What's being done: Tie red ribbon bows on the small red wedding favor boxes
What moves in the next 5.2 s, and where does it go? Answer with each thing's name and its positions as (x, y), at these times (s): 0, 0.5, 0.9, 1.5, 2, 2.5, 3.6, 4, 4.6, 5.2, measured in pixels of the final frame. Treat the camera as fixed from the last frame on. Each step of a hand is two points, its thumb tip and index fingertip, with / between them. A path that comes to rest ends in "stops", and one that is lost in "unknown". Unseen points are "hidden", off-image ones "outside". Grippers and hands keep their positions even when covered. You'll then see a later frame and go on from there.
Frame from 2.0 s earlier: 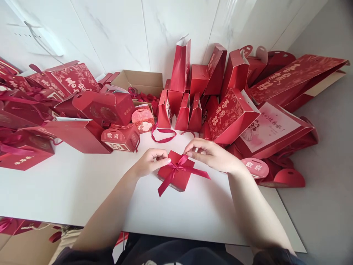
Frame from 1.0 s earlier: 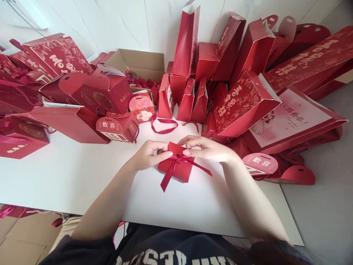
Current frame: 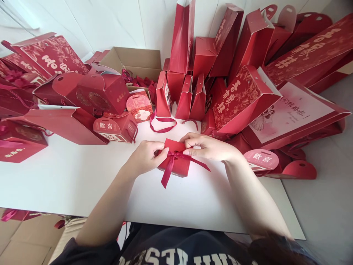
left hand: (166, 150)/(153, 155) (168, 146)/(156, 157) (169, 147)/(158, 159) (171, 148)/(154, 157) (171, 145)/(157, 157) (168, 144)/(152, 150) (168, 144)/(155, 153) (171, 149)/(155, 153) (167, 146)/(150, 152) (163, 144)/(149, 152)
right hand: (184, 153)/(192, 157) (185, 152)/(191, 157) (189, 143)/(185, 142) (184, 148)/(194, 156) (189, 153)/(202, 158) (198, 160)/(211, 165) (186, 140)/(181, 142) (183, 151)/(195, 154) (182, 154)/(196, 154) (183, 151)/(195, 153)

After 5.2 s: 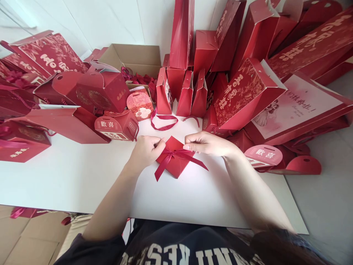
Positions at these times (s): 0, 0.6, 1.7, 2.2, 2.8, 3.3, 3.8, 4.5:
small red favor box with ribbon bow: (174, 157) (179, 159) (183, 148) (183, 148) (183, 149) (183, 150) (183, 151) (176, 139)
left hand: (164, 141)/(150, 149) (179, 157)/(160, 152) (171, 153)/(170, 160) (174, 156)/(172, 162) (175, 160)/(165, 165) (166, 171)/(163, 170) (163, 158)/(168, 144) (172, 156)/(172, 142)
right hand: (184, 148)/(197, 150) (181, 141)/(194, 147) (189, 140)/(193, 146) (192, 137)/(200, 143) (190, 134)/(195, 141) (194, 126)/(194, 134) (199, 159)/(211, 156) (188, 157)/(191, 153)

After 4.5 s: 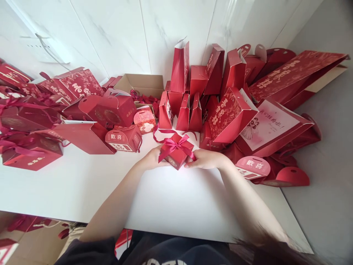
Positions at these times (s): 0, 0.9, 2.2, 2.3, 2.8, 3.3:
small red favor box with ribbon bow: (176, 151) (175, 147) (183, 159) (184, 159) (187, 159) (187, 159)
left hand: (172, 166)/(173, 153) (175, 157)/(165, 135) (167, 145)/(167, 156) (171, 151)/(168, 158) (173, 155)/(169, 162) (173, 155)/(170, 162)
right hand: (187, 167)/(191, 164) (177, 163)/(187, 139) (199, 153)/(196, 153) (198, 154)/(199, 157) (200, 154)/(205, 162) (200, 149)/(204, 161)

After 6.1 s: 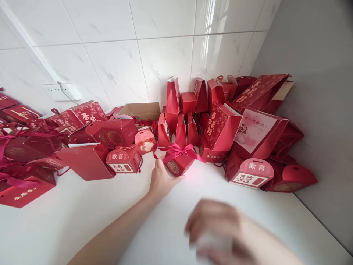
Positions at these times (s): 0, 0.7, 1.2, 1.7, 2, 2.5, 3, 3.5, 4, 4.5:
small red favor box with ribbon bow: (179, 160) (191, 174) stops
left hand: (182, 175)/(167, 157) (183, 182)/(179, 162) (190, 186)/(192, 170) (187, 191)/(190, 169) (183, 184)/(189, 168) (187, 184)/(191, 169) (188, 184)/(192, 169) (189, 186)/(190, 165) (189, 185)/(190, 167) (191, 185)/(191, 169)

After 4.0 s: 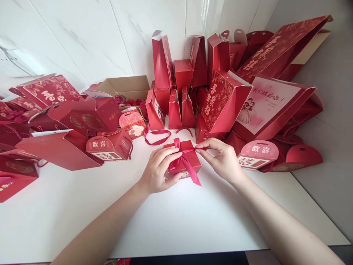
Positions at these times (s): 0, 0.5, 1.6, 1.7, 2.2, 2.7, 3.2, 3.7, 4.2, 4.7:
small red favor box with ribbon bow: (183, 160) (183, 161) (182, 161) (183, 161) (177, 160) (176, 159) (175, 160) (172, 162) (171, 163) (171, 166)
left hand: (181, 173)/(182, 155) (183, 173)/(183, 156) (184, 171)/(184, 157) (184, 171)/(184, 156) (173, 168)/(177, 155) (169, 165)/(168, 152) (161, 154)/(164, 153) (151, 151)/(154, 156) (150, 146)/(156, 147) (165, 158)/(156, 166)
right hand: (199, 150)/(197, 146) (209, 161)/(203, 163) (195, 155)/(195, 161) (201, 156)/(197, 161) (204, 167)/(199, 174) (209, 151)/(201, 150) (198, 158)/(194, 159) (197, 173)/(192, 179) (198, 154)/(198, 165) (190, 164)/(198, 173)

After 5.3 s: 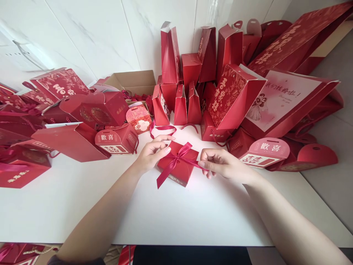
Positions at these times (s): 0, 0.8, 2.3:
small red favor box with ribbon bow: (178, 163) (180, 166) (182, 173)
left hand: (171, 148)/(161, 158) (173, 151)/(162, 160) (175, 155)/(174, 168)
right hand: (199, 164)/(208, 170) (196, 165)/(201, 176) (195, 165)/(191, 159)

